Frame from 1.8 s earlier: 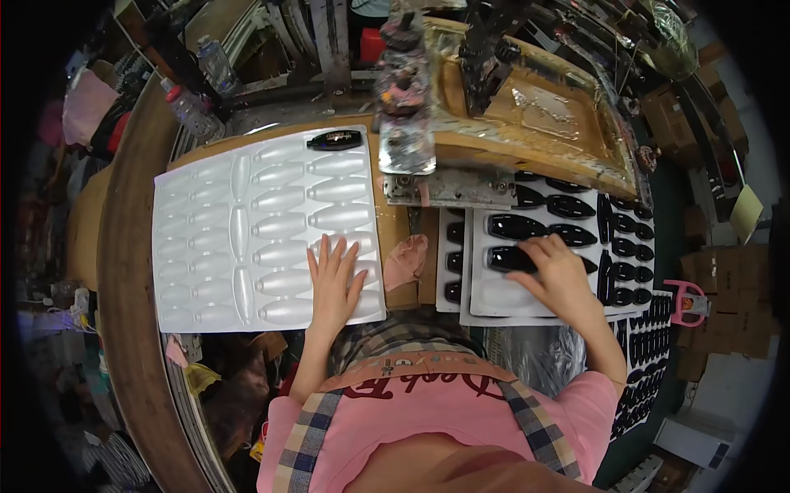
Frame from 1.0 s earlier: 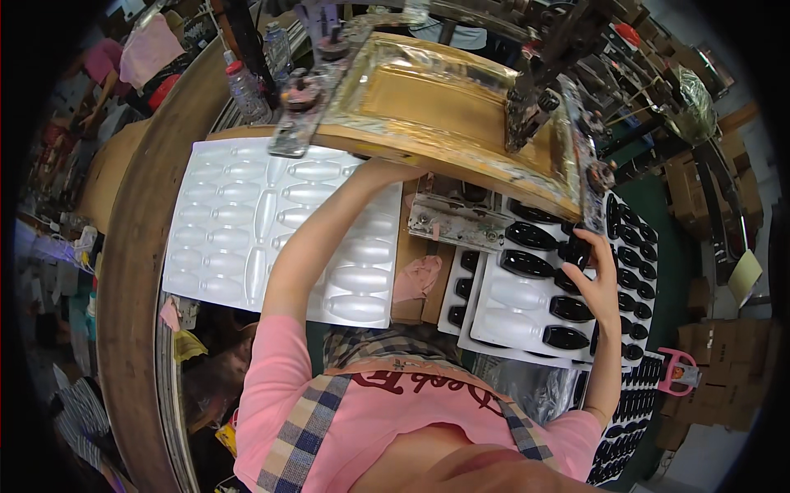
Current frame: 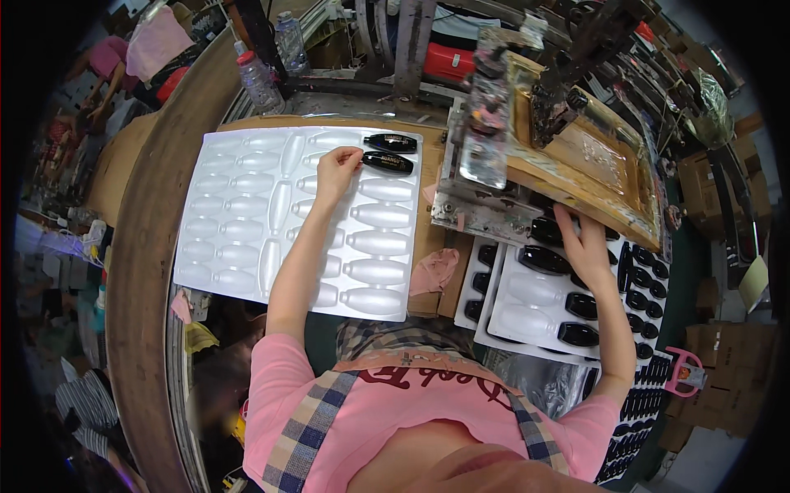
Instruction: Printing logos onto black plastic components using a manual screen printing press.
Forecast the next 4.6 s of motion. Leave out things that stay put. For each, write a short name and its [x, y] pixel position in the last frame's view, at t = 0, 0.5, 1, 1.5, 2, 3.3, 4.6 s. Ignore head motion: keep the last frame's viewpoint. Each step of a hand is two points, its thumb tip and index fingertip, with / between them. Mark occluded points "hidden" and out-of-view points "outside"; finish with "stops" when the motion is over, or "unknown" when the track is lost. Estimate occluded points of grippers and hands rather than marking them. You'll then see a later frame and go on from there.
glossy black plastic bottle: hidden hidden hidden [390, 167] [387, 188] stops
glossy black plastic bottle: [543, 260] [560, 254] [583, 225] hidden hidden [384, 210] hidden
glossy black plastic bottle: [547, 232] [547, 232] [547, 232] [556, 234] [563, 236] hidden [381, 219]
left hand: [360, 153]/[360, 153] [360, 151]/[353, 142] [451, 108]/[452, 98] [356, 144]/[359, 142] [357, 175]/[348, 170] [357, 198]/[355, 203] [343, 202]/[344, 202]
right hand: [556, 217]/[559, 202] [560, 274]/[575, 246] [562, 223]/[577, 188] [516, 214]/[526, 185] [553, 245]/[565, 221] [556, 221]/[564, 206] [542, 209]/[549, 190]

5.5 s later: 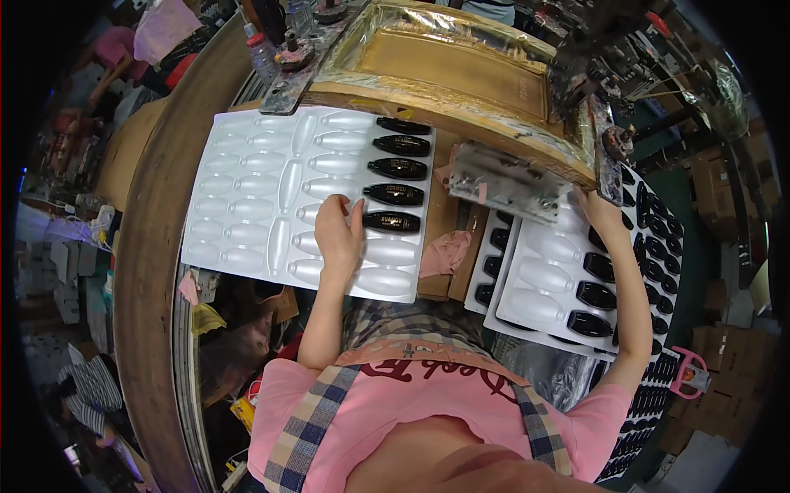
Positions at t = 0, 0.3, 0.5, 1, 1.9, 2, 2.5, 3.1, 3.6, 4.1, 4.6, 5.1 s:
glossy black plastic bottle: hidden hidden hidden [385, 172] [387, 252] stops
glossy black plastic bottle: hidden [590, 204] [589, 200] hidden hidden hidden hidden [391, 196] [385, 281] stops
glossy black plastic bottle: hidden hidden hidden hidden hidden hidden [598, 201] hidden hidden hidden hidden [356, 97]
glossy black plastic bottle: [590, 324] [590, 324] [590, 324] [590, 324] [590, 324] [590, 324] [590, 324] [590, 324] [590, 324] [591, 322] [600, 209] hidden
left hand: [361, 202]/[350, 206] [452, 144]/[453, 129] [482, 103]/[480, 94] [340, 155]/[343, 154] [358, 235]/[347, 244] [356, 229]/[345, 236] [474, 129]/[473, 113] [350, 169]/[354, 160] [352, 280]/[352, 271] [386, 208]/[391, 192] [473, 88]/[475, 81] [329, 80]/[334, 77]
right hand: [582, 186]/[587, 170] [576, 217]/[589, 199] [568, 208]/[583, 189] [493, 181]/[509, 143] [584, 163]/[588, 142] [583, 159]/[588, 137] [589, 208]/[601, 190] [501, 179]/[515, 152] [592, 264]/[596, 241] [589, 331]/[603, 307] [586, 219]/[601, 191] [506, 181]/[518, 156]

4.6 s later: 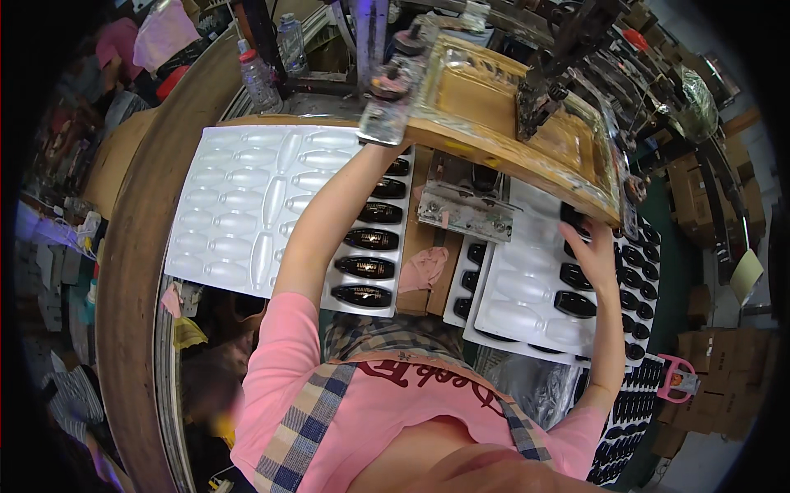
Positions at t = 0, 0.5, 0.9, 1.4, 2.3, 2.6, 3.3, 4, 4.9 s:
glossy black plastic bottle: hidden [341, 116] [329, 138] [327, 138] stops
glossy black plastic bottle: [574, 219] hidden hidden hidden [329, 147] [325, 158] [316, 160] stops
glossy black plastic bottle: [575, 304] [575, 304] [575, 304] [597, 281] hidden hidden hidden [318, 179] [305, 182]
glossy black plastic bottle: [576, 276] [576, 276] [576, 276] [576, 276] [576, 276] [575, 276] [538, 195] hidden [405, 100]
left hand: [451, 108]/[453, 101] [316, 99]/[320, 96] [302, 132]/[301, 132] [354, 127]/[353, 109] [303, 132]/[299, 130] [297, 150]/[293, 149] [440, 105]/[441, 96] [294, 168]/[292, 170] [393, 93]/[399, 93]
right hand: [560, 230]/[574, 203] [481, 196]/[493, 172] [559, 282]/[586, 246] [588, 298]/[607, 278] [550, 229]/[567, 199] [577, 297]/[591, 266] [522, 200]/[534, 178] [581, 260]/[596, 234] [478, 191]/[499, 162]

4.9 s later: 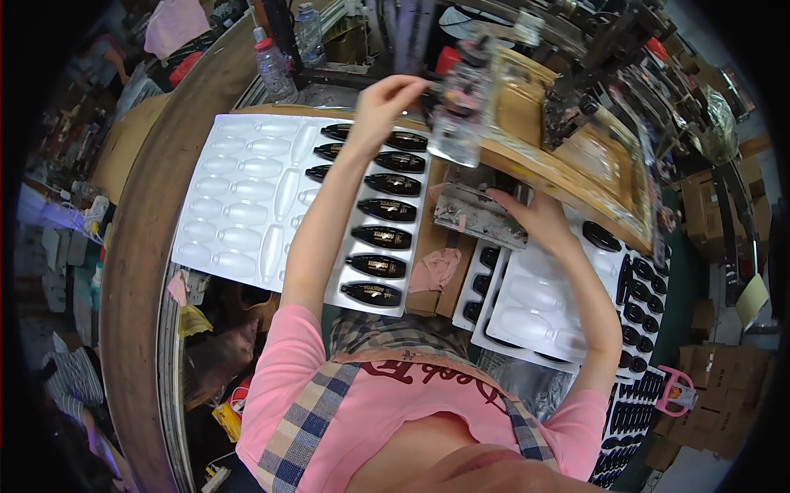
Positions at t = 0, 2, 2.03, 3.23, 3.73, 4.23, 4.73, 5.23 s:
glossy black plastic bottle: [433, 99] [319, 203] stops
glossy black plastic bottle: [601, 237] hidden hidden [407, 145] [305, 255] [315, 254] stops
glossy black plastic bottle: hidden hidden hidden hidden hidden hidden [579, 226] [504, 186]
left hand: [419, 90]/[424, 89] [289, 213]/[288, 212] [290, 213]/[289, 214] [378, 113]/[383, 107] [275, 239]/[277, 237] [284, 241]/[283, 236] [467, 135]/[470, 119] [405, 124]/[406, 104]
right hand: [500, 197]/[521, 168] [591, 221]/[598, 207] [592, 222]/[600, 208] [499, 201]/[518, 167] [604, 209]/[609, 193] [616, 204]/[621, 184] [570, 244]/[581, 223] [495, 198]/[510, 169]

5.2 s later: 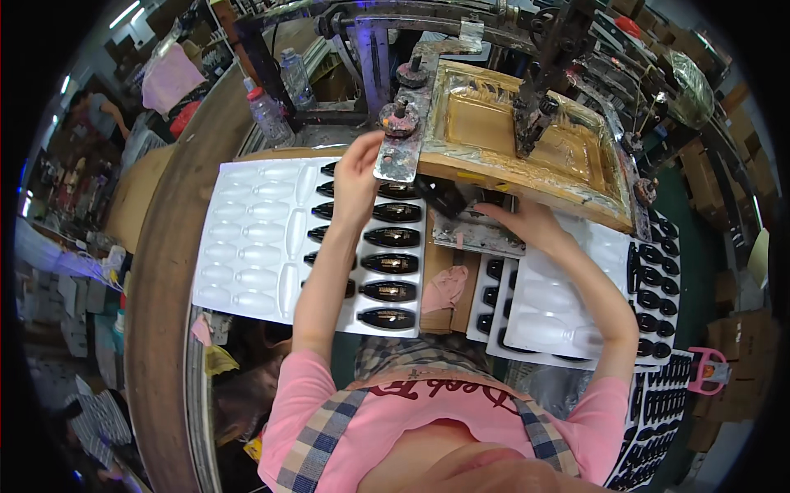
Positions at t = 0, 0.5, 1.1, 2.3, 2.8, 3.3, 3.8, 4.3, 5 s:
glossy black plastic bottle: [439, 195] [458, 285] [458, 309] [451, 314] [436, 311] [323, 317] [337, 306] stops
left hand: [392, 156]/[391, 137] [405, 268]/[378, 245] [403, 296]/[392, 273] [395, 303]/[391, 288] [378, 299]/[369, 282] [291, 317]/[285, 309] [284, 327]/[281, 299] [279, 321]/[281, 297] [417, 183]/[426, 169]
right hand: [488, 211]/[500, 180] [508, 326]/[535, 268] [490, 340]/[512, 300] [479, 348]/[502, 304] [469, 340]/[487, 292] [437, 350]/[437, 314] [424, 334]/[421, 315] [427, 322]/[418, 307] [625, 333]/[646, 313]

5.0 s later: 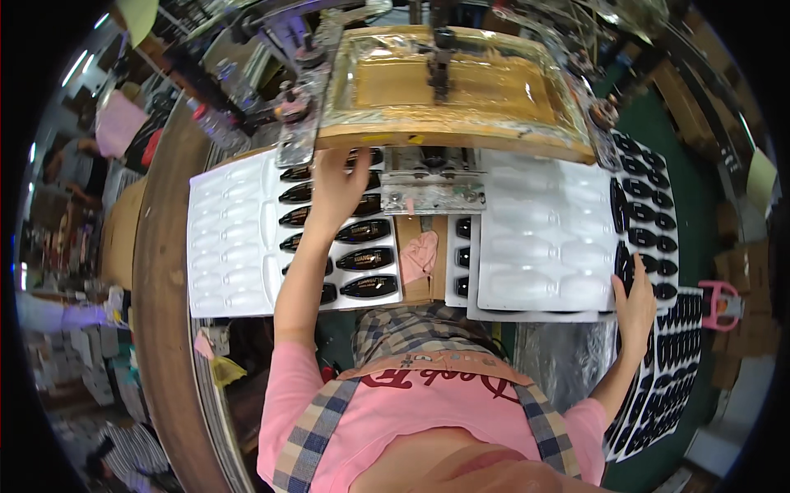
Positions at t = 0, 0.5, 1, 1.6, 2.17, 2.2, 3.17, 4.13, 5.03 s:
glossy black plastic bottle: [433, 157] [328, 144] [259, 142] [267, 170] [263, 176] stops
glossy black plastic bottle: [623, 267] [599, 203] hidden hidden hidden hidden [251, 203] [258, 223] [261, 222]
glossy black plastic bottle: [618, 206] hidden hidden hidden [633, 196] [636, 195] hidden hidden [478, 142]
glossy black plastic bottle: hidden hidden hidden hidden [609, 148] [609, 148] hidden [613, 148] [619, 163]
left hand: [360, 157]/[366, 140] [394, 89]/[394, 76] [240, 148]/[230, 145] [269, 188]/[259, 186] [307, 155]/[301, 145] [319, 151]/[315, 140] [241, 210]/[237, 203] [267, 252]/[265, 238] [270, 238]/[262, 247]
right hand: [621, 277]/[641, 253] [601, 216]/[600, 190] [437, 169]/[452, 140] [579, 199]/[593, 165] [627, 201]/[639, 183] [629, 199]/[639, 180] [474, 176]/[483, 142] [608, 161]/[616, 145] [609, 161]/[618, 156]

